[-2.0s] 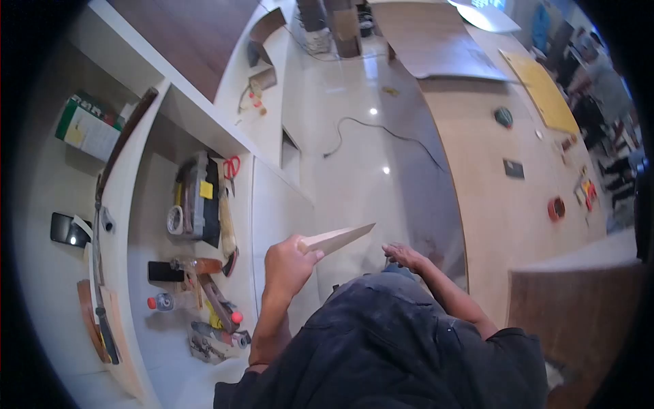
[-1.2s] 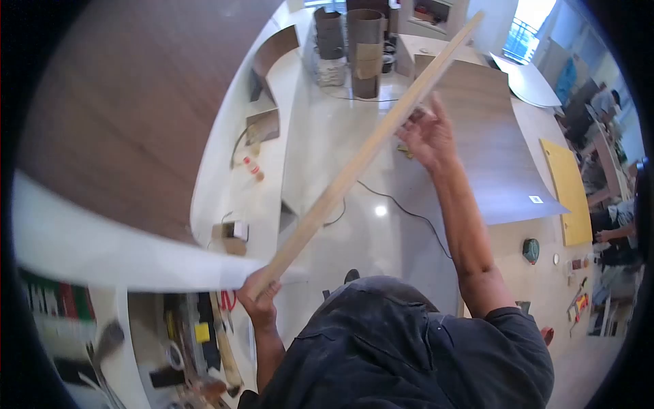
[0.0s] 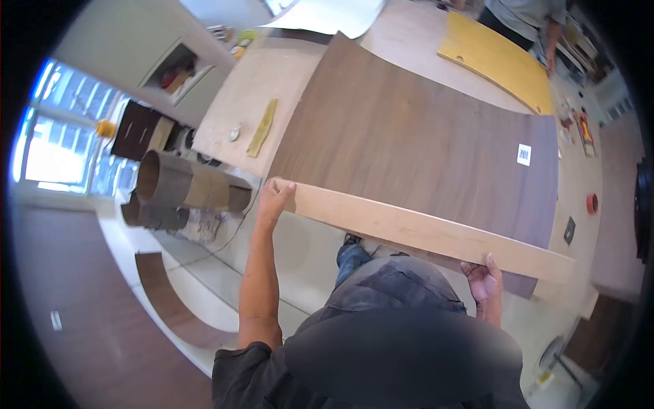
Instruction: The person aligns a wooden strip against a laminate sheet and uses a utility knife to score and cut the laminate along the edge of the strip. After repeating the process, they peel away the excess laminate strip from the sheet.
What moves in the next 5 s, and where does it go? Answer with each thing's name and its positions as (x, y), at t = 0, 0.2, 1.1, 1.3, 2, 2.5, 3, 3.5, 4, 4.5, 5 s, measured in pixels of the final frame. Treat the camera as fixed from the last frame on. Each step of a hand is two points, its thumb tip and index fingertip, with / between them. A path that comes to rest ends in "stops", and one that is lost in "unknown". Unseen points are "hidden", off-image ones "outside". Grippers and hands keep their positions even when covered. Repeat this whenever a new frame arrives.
long pale wooden strip: (421, 231) (396, 228) (386, 224) (384, 221) (407, 231) (410, 229) (412, 228) (413, 229) (394, 219) (390, 224) (400, 224)
left hand: (294, 186)/(283, 187) (287, 185)/(277, 190) (296, 184)/(280, 183) (293, 184)/(279, 177) (296, 178)/(280, 171) (295, 179)/(287, 173) (292, 181)/(283, 173) (291, 183)/(283, 176) (289, 186)/(277, 164) (291, 191)/(280, 164) (297, 185)/(289, 164)
right hand: (491, 255)/(484, 246) (469, 248)/(460, 242) (457, 256)/(451, 259) (454, 254)/(447, 257) (484, 257)/(472, 277) (489, 248)/(500, 280) (490, 245)/(501, 271) (490, 243)/(499, 269) (489, 241)/(497, 266) (493, 251)/(496, 266) (488, 246)/(499, 268)

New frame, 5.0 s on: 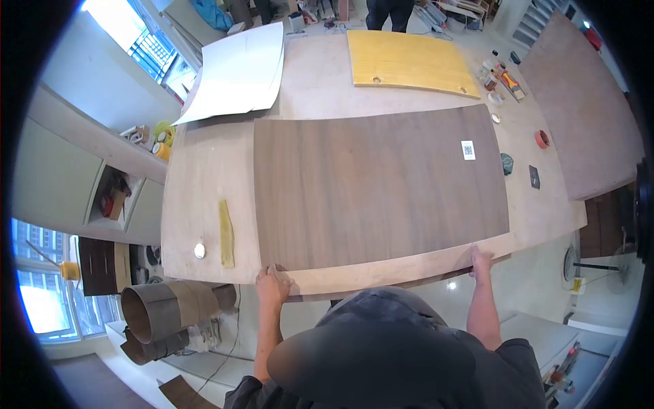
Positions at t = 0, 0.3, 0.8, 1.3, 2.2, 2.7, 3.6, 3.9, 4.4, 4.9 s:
long pale wooden strip: (393, 272) (395, 269) (400, 266) (401, 266) (402, 268) (419, 262) (408, 262) (396, 264) (374, 284) (374, 284)
left hand: (289, 283)/(271, 267) (299, 262)/(282, 247) (314, 272)/(299, 259) (315, 272)/(305, 261) (341, 266)/(336, 252) (363, 285)/(353, 267) (351, 287)/(335, 280) (349, 286)/(332, 278) (322, 280)/(309, 274) (214, 142)/(206, 131)
right hand: (473, 245)/(490, 254) (452, 229)/(454, 226) outside outside (433, 304)/(434, 300) (508, 253)/(518, 249) (506, 240)/(514, 234) (505, 237)/(508, 234) (460, 220)/(474, 209) (351, 190)/(368, 175)

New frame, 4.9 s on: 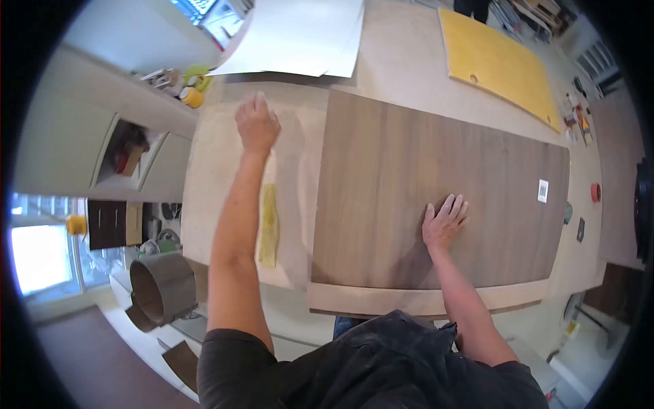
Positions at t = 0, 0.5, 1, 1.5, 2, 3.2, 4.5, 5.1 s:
white laminate sheets: (301, 36) (300, 23) (261, 4) (284, 8) (311, 8) (236, 55) (230, 64) (237, 54)
metal utility knife: hidden hidden (323, 17) (323, 17) (323, 17) (323, 17) (319, 42) (277, 73)
left hand: (270, 111)/(261, 95) (294, 51)/(293, 50) (248, 10)/(240, 9) (279, 6)/(272, 5) outside (237, 95)/(239, 89) (236, 86)/(238, 78) (256, 96)/(260, 88)

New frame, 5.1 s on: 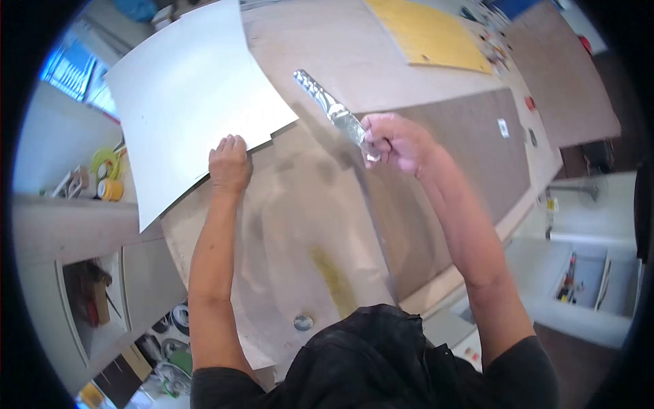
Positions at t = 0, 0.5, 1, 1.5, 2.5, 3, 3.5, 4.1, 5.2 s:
long pale wooden strip: (455, 276) (455, 276) (455, 276) (463, 253) (468, 254) (465, 256) (474, 248) (463, 227) (478, 238)
white laminate sheets: (194, 102) (240, 70) stops
metal utility knife: (335, 112) (436, 316) (408, 348) (399, 312) (403, 310) (405, 306) (387, 299) (382, 308) (410, 313)
left hand: (240, 152)/(239, 139) (402, 294)/(426, 267) (411, 333)/(404, 328) (403, 304)/(398, 303) (406, 304)/(400, 304) (402, 303)/(392, 304) (383, 302)/(373, 304) (377, 298)/(374, 301) (398, 305)/(392, 305)
right hand: (366, 136)/(373, 139) (437, 325)/(439, 324) (458, 317)/(455, 318) (454, 261)/(469, 266) (454, 261)/(468, 266) (452, 263)/(468, 266) (469, 269)/(474, 260) (506, 261)/(506, 258) (531, 198)/(536, 188)

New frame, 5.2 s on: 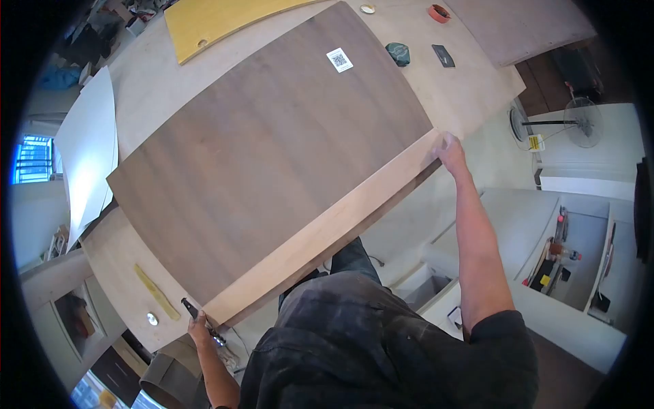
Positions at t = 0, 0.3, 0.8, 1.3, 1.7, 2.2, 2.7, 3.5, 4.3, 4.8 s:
long pale wooden strip: (329, 226) (344, 214) (349, 213) (350, 215) (351, 217) (353, 213) (353, 213) (352, 212) (326, 234) (310, 244)
right hand: (435, 147)/(447, 129) (433, 154)/(446, 134) (436, 155)/(445, 139) (438, 158)/(446, 142) (441, 161)/(449, 145) (439, 156)/(447, 139) (437, 154)/(445, 139) (436, 153)/(444, 138) (439, 152)/(439, 140) (440, 149)/(441, 137)

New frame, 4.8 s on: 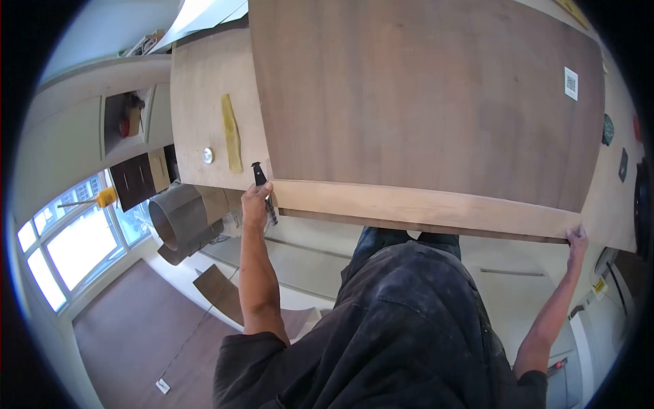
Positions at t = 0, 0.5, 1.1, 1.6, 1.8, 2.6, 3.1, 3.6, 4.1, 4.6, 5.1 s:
long pale wooden strip: (429, 207) (424, 206) (435, 208) (459, 211) (463, 211) (462, 213) (460, 212) (462, 212) (465, 212) (441, 206) (463, 211)
right hand: (569, 230)/(576, 221) (569, 231)/(575, 222) (566, 234)/(567, 228) (558, 226)/(572, 228) (556, 212)/(569, 230) (550, 209)/(567, 232) (544, 207)/(566, 232) (538, 206)/(561, 229) (538, 206)/(560, 227) unknown

